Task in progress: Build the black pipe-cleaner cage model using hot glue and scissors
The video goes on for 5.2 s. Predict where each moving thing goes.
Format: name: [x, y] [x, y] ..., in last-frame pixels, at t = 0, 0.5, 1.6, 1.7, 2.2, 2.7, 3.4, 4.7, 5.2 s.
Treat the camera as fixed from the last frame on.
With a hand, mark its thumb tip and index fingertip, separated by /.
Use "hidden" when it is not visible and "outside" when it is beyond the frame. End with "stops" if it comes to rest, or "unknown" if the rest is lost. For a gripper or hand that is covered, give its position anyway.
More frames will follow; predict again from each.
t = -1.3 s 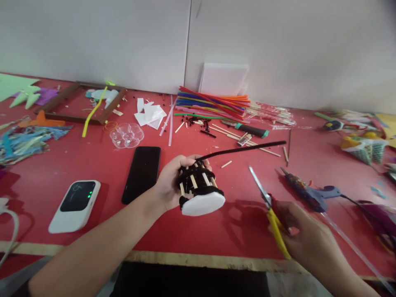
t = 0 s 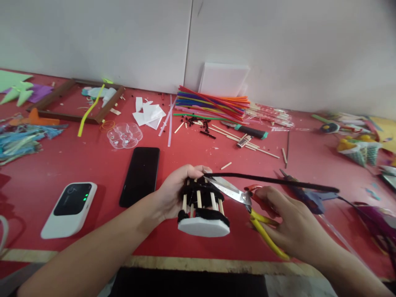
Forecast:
black pipe-cleaner cage model: [203, 207] [205, 208] [205, 186] [209, 190] [206, 179] [203, 182] [207, 187] [208, 180] [214, 183]
scissors with yellow and red handles: [251, 206] [248, 204] [283, 197] [287, 196] stops
blue hot glue gun: [309, 196] [309, 196] [309, 196] [309, 196] [309, 196] [309, 196] [309, 196] [309, 196] [313, 187]
black pipe cleaner length: [272, 180] [271, 181] [242, 202] stops
left hand: [200, 174]/[208, 176] [203, 175]/[211, 179] [205, 175]/[209, 167] [209, 181]/[212, 170] [213, 186]/[219, 171] [213, 185]/[211, 170] [217, 190]/[218, 179] [230, 201]/[212, 156] [217, 174]/[202, 159]

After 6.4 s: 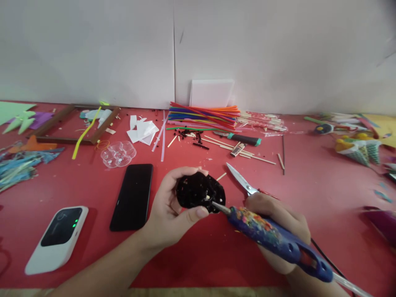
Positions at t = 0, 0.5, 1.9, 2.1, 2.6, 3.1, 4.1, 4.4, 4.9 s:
black pipe-cleaner cage model: [200, 192] [206, 203] [200, 194] [195, 188] [197, 197] [206, 212] [208, 204] [207, 204] [204, 202]
blue hot glue gun: [272, 237] [274, 242] [274, 220] [260, 188] [322, 211] [321, 215] stops
left hand: [210, 210]/[198, 175] [214, 224]/[205, 178] [199, 202]/[192, 172] [187, 184]/[182, 161] [191, 174]/[192, 168] [212, 201]/[208, 180] [215, 199]/[209, 182] [213, 196]/[207, 181] [212, 197]/[205, 181]
right hand: [255, 222]/[250, 222] [254, 225]/[253, 229] [249, 209]/[245, 201] [258, 200]/[253, 182] [340, 200]/[316, 193] [223, 192]/[221, 189] [219, 206]/[227, 204] [218, 204]/[220, 201] [219, 202]/[219, 201]

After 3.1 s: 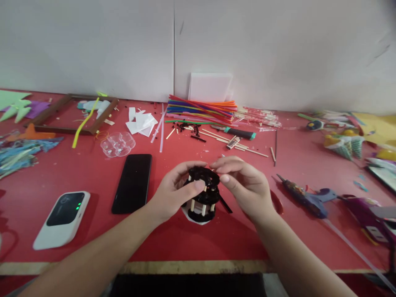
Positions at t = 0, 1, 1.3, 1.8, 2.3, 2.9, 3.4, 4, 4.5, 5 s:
black pipe-cleaner cage model: [202, 193] [205, 187] [204, 188] [201, 186] [203, 183] [208, 184] [213, 186] [213, 186] [217, 191] [218, 194]
left hand: [208, 183]/[204, 167] [211, 183]/[206, 169] [209, 180]/[204, 168] [208, 181]/[202, 169] [210, 190]/[205, 166] [215, 201]/[207, 170] [215, 206]/[213, 172] [211, 193]/[211, 168] [209, 197]/[221, 173] [213, 202]/[221, 176]
right hand: [218, 175]/[216, 173] [214, 189]/[221, 187] [213, 188]/[215, 185] [214, 187]/[214, 185] [215, 190]/[220, 184] [217, 197]/[224, 196] [211, 209]/[223, 168] [219, 202]/[225, 172] [213, 215]/[229, 170] [213, 214]/[230, 175]

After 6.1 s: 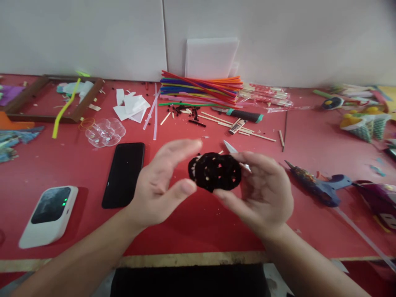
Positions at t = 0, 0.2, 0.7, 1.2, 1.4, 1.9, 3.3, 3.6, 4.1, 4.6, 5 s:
black pipe-cleaner cage model: [215, 172] [204, 174] stops
left hand: [185, 173]/[191, 141] [138, 124]/[161, 119] [170, 114]/[168, 111] [191, 22]/[198, 103] unknown
right hand: [213, 189]/[237, 154] [204, 180]/[213, 157] [232, 153]/[233, 130] [220, 62]/[205, 69] [225, 70]/[207, 57] [237, 79]/[222, 84] [239, 97]/[252, 113] [207, 127]/[195, 123] [208, 108]/[196, 107] [189, 97]/[181, 91] [198, 85]/[193, 93]

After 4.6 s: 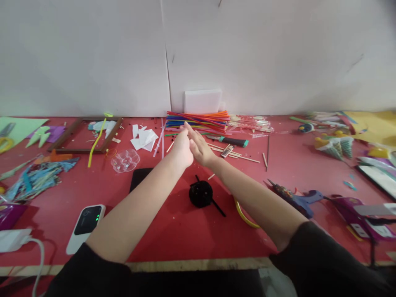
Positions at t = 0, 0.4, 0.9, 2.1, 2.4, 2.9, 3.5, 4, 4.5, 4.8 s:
left hand: [190, 125]/[198, 127] [168, 123]/[188, 130] [154, 143]/[183, 143] [159, 144]/[187, 145] [160, 143]/[187, 148] [179, 154]/[176, 152] [178, 153]/[177, 155] [169, 144]/[164, 174] [174, 160]/[162, 181] [177, 155]/[165, 183]
right hand: [187, 136]/[182, 129] [193, 125]/[191, 129] [196, 153]/[191, 150] [194, 159]/[191, 160] [201, 155]/[200, 158] [197, 151]/[203, 159] [193, 156]/[193, 157] [194, 152]/[190, 149] [186, 163]/[185, 158] [182, 169]/[182, 166]

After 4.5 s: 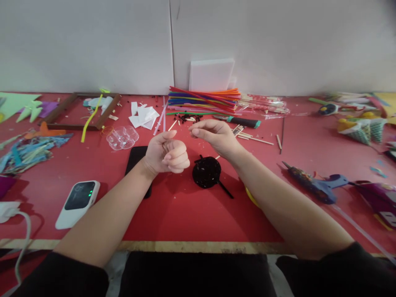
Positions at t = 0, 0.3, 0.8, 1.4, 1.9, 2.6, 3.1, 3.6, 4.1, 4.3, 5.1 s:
black pipe-cleaner cage model: [207, 172] [207, 172] [207, 172] [207, 172] [207, 172] [207, 172] [205, 170] [207, 157] [204, 162] [206, 163] [202, 168]
left hand: [177, 127]/[162, 155] [180, 126]/[165, 158] [185, 135]/[168, 158] [185, 142]/[166, 170] [185, 142]/[165, 170] [186, 134]/[184, 134] [179, 120]/[193, 139] [205, 163]/[207, 141] [201, 162]/[209, 140] [203, 159]/[210, 144] [204, 156]/[205, 154]
right hand: [191, 133]/[189, 131] [186, 138]/[186, 138] [183, 141]/[180, 144] [190, 140]/[189, 145] [187, 139]/[183, 145] [205, 125]/[211, 132] [199, 181]/[201, 155] [209, 172]/[214, 151] [216, 165]/[216, 158] [218, 164]/[216, 160] [215, 165]/[211, 161]

